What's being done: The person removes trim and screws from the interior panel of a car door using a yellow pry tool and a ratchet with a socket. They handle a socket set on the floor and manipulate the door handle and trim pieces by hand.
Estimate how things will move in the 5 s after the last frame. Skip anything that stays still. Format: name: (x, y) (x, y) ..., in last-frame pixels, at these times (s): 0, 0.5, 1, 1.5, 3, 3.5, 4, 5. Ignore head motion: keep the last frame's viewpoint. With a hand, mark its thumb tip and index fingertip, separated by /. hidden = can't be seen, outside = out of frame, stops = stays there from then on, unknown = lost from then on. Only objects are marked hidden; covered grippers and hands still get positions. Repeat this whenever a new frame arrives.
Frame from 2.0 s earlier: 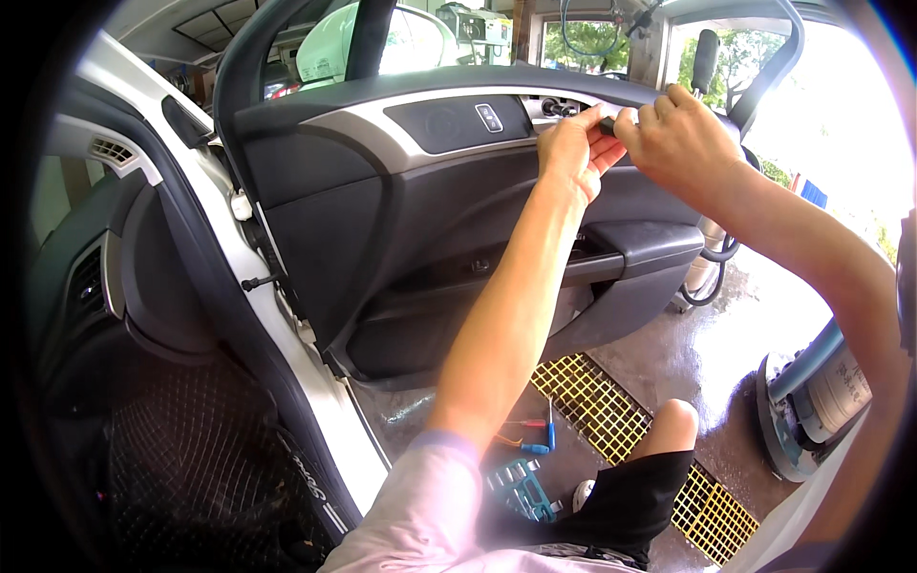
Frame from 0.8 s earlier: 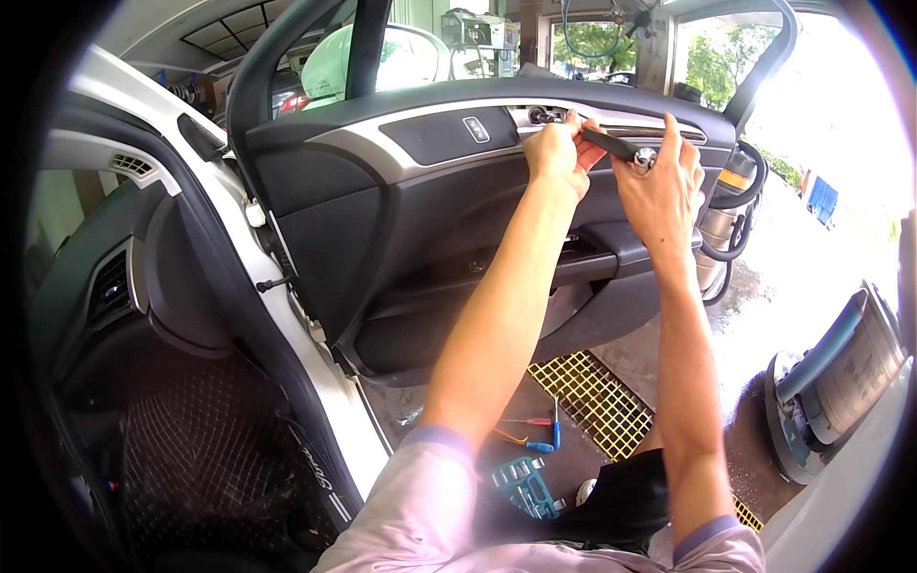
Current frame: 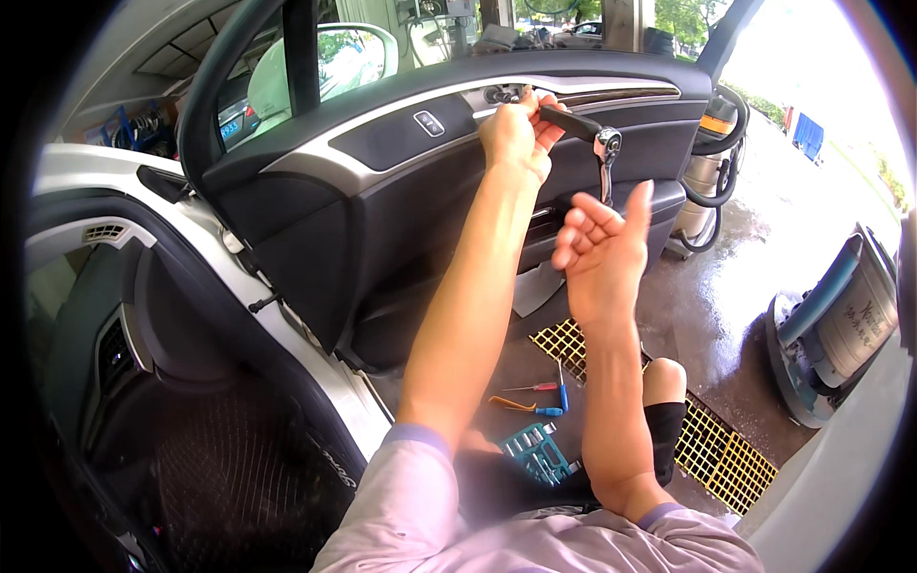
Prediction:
ratchet with extension and socket: (606, 143) (620, 126) (608, 121) (611, 117) (589, 151) (600, 141) (576, 131) (559, 108)
silver interior door handle: (487, 113) (491, 115) (489, 111) (488, 112) (509, 108) (487, 114) (492, 112) hidden
left hand: (529, 90)/(538, 93) (529, 85)/(542, 89) (532, 84)/(546, 84) (526, 86)/(538, 91) (513, 121)/(497, 103) (502, 121)/(494, 107) (496, 126)/(475, 98) (488, 84)/(492, 98)
right hand: (648, 188)/(578, 203) (629, 131)/(604, 135) (599, 135)/(560, 110) (571, 111)/(572, 125) (577, 133)/(564, 116) (604, 130)/(586, 83) (571, 114)/(556, 92) (553, 135)/(538, 154)

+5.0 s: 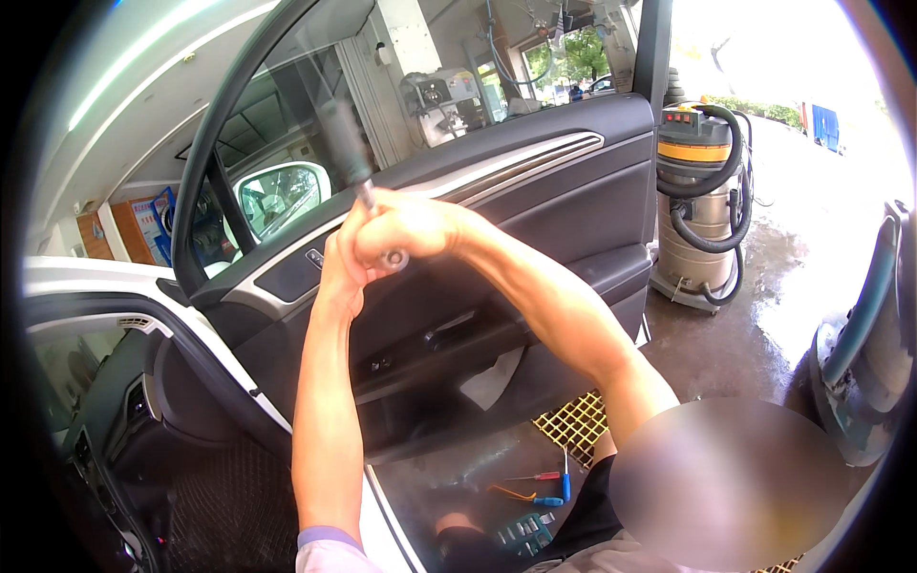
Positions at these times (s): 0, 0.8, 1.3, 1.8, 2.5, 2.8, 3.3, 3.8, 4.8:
ratchet with extension and socket: (380, 229) (342, 289) (390, 331) (371, 292) (386, 294) (393, 242) (410, 211) (378, 283) (427, 204)
silver interior door handle: hidden hidden (397, 215) (398, 217) (405, 214) (408, 213) (394, 221) (384, 228) (394, 222)
left hand: (361, 208)/(385, 214) (356, 234)/(364, 221) (363, 223)/(373, 218) (351, 227)/(363, 227) (383, 223)/(392, 221) (382, 224)/(398, 218) (390, 224)/(399, 218) stops
right hand: (369, 261)/(367, 281) (361, 268)/(357, 245) (384, 311)/(373, 305) (341, 278)/(318, 275) (362, 250)/(336, 259) (382, 216)/(389, 150) (380, 204)/(368, 234) (349, 249)/(320, 256) (429, 173)/(412, 136)

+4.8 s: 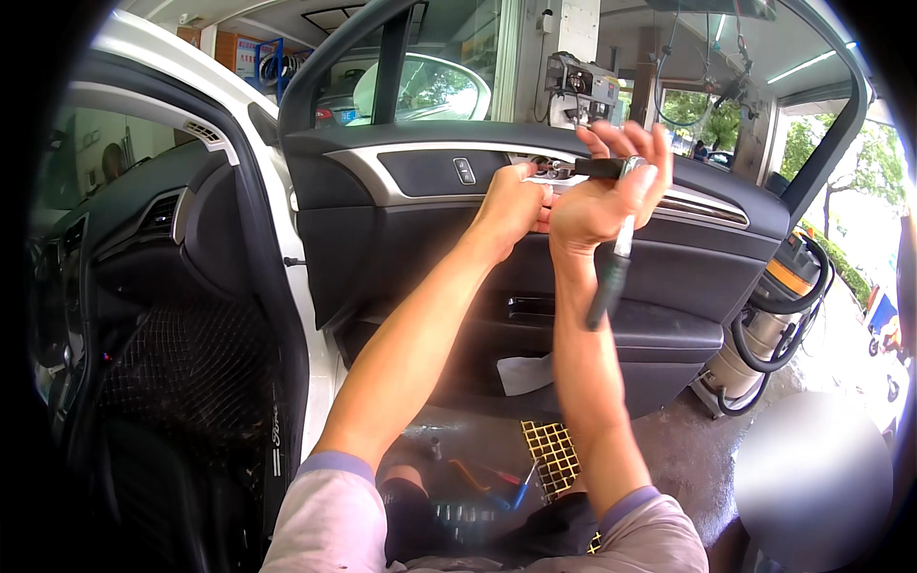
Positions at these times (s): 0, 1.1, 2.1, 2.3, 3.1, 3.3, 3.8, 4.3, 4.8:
ratchet with extension and socket: (630, 193) (648, 184) (584, 164) (568, 158) (602, 212) (621, 179) (674, 195) (662, 298) (495, 450)
left hand: (556, 187)/(557, 177) (536, 182)/(539, 172) (511, 162)/(525, 175) (507, 161)/(520, 172) (526, 169)/(535, 162) (533, 174)/(539, 166) (533, 162)/(544, 163) (480, 196)/(493, 201) (343, 386)/(343, 379)
right hand: (657, 172)/(646, 128) (676, 164)/(639, 126) (564, 187)/(549, 198) (551, 177)/(525, 172) (605, 158)/(573, 129) (636, 143)/(588, 155) (691, 164)/(657, 173) (701, 262)/(663, 294) (504, 446)/(481, 464)

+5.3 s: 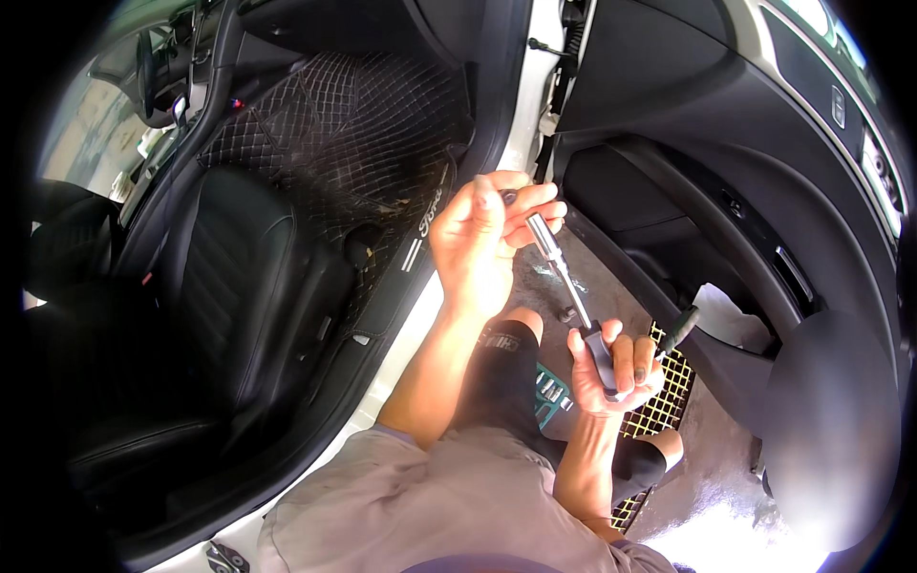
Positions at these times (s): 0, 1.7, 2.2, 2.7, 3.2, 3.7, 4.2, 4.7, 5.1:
ratchet with extension and socket: (608, 375) (583, 387) (569, 412) (593, 377) (587, 354) (580, 331) (573, 309) stops
small dark screw: (507, 196) (421, 168) hidden hidden hidden hidden hidden hidden hidden
left hand: (481, 192)/(517, 175) (427, 171)/(422, 168) (404, 191)/(396, 186) (483, 225)/(485, 206) (476, 221)/(472, 207) (466, 222)/(462, 210) (467, 220)/(463, 214) (471, 213)/(468, 208) (579, 221)/(585, 209)
right hand: (658, 360)/(639, 386) (611, 382)/(604, 396) (590, 411)/(584, 419) (597, 380)/(593, 372) (541, 319)/(545, 311) (520, 324)/(523, 321) (764, 276)/(788, 284) (751, 281)/(766, 279) (767, 276)/(769, 276)

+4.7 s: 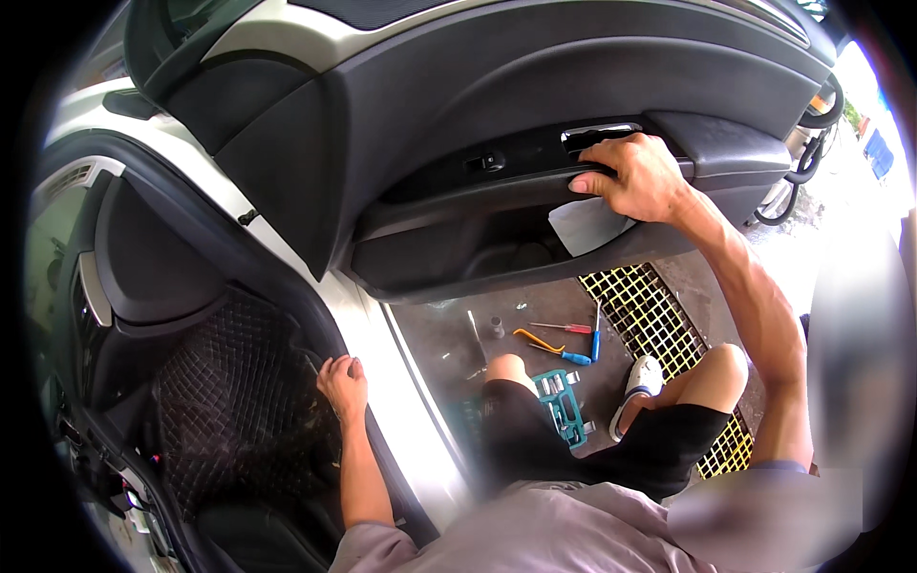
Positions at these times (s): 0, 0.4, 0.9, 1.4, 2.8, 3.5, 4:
left hand: (355, 362)/(350, 360) (410, 307)/(403, 295) (619, 171)/(590, 160) (631, 185)/(597, 162) (603, 183)/(576, 163) (607, 163)/(583, 164) (574, 194)/(553, 157)
right hand: (579, 185)/(590, 161) (586, 165)/(589, 156) (698, 138)/(692, 127) (641, 155)/(645, 154) (671, 103)/(661, 97) (689, 215)/(689, 212) (622, 336)/(624, 323)

